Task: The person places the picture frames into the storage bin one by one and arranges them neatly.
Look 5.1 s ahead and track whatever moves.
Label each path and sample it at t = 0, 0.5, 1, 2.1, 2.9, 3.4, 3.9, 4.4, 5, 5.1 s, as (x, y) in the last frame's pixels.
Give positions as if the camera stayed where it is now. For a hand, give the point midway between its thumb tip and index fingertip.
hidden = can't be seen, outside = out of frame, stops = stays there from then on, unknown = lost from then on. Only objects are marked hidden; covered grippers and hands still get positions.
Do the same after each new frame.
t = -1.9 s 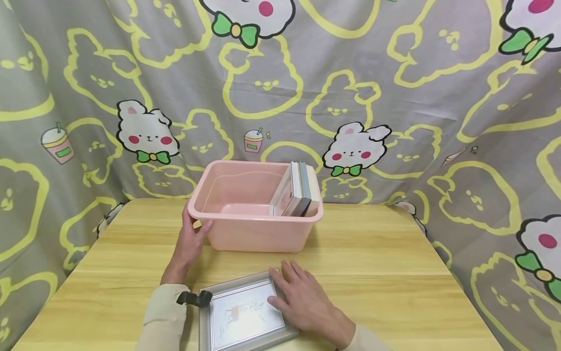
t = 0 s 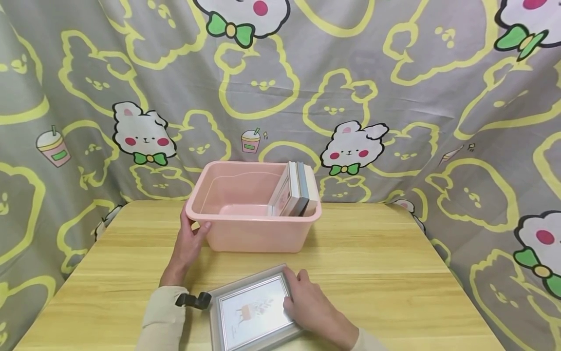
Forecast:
gray picture frame with deer print: (255, 310) (262, 309) (273, 303) (290, 300) (293, 300) (296, 298) (301, 298) (306, 290) (317, 270) (320, 267)
right hand: (286, 285) (295, 281) (302, 272) (316, 265) (312, 262) (313, 263) (314, 262) (317, 251) (336, 229) (340, 224)

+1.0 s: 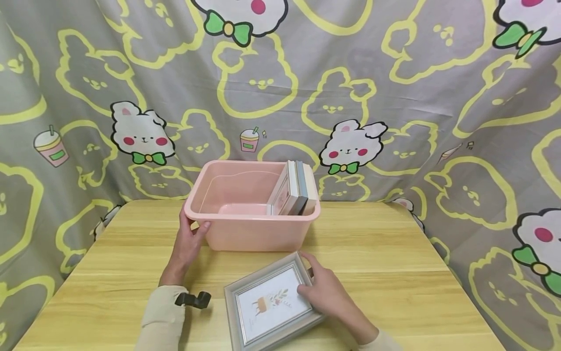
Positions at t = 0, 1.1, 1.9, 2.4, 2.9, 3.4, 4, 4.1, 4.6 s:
gray picture frame with deer print: (272, 302) (289, 299) (292, 299) (295, 297) (300, 297) (304, 289) (316, 269) (318, 266) (320, 247)
right hand: (301, 271) (315, 263) (311, 260) (311, 261) (312, 260) (316, 250) (335, 227) (339, 223) (347, 204)

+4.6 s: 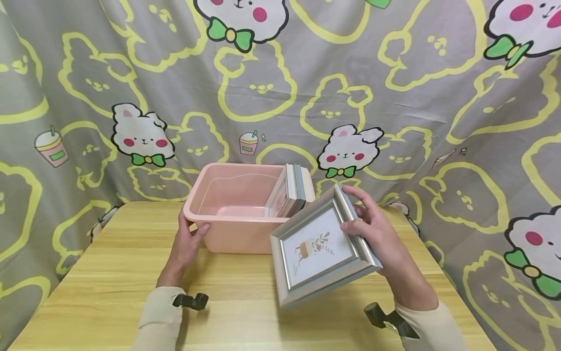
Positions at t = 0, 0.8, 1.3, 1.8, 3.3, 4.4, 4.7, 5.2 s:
gray picture frame with deer print: (318, 247) (320, 219) (315, 205) (310, 192) (304, 174) (292, 174) (288, 177) (284, 181)
right hand: (344, 205) (353, 177) (348, 165) (343, 156) (333, 139) (309, 138) (300, 143) (294, 147)

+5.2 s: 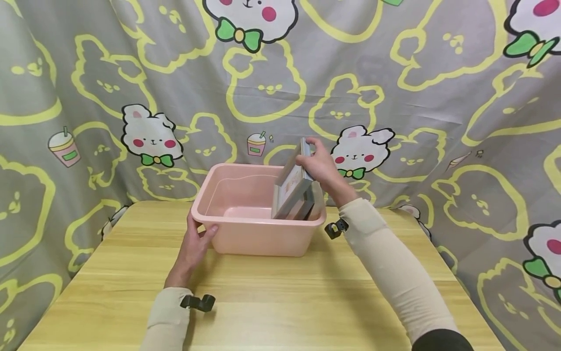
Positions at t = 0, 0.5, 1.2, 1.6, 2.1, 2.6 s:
gray picture frame with deer print: (292, 183) (289, 187) (285, 192) (282, 195) stops
right hand: (302, 148) (297, 155) (292, 162) (289, 167) (287, 170) (287, 173)

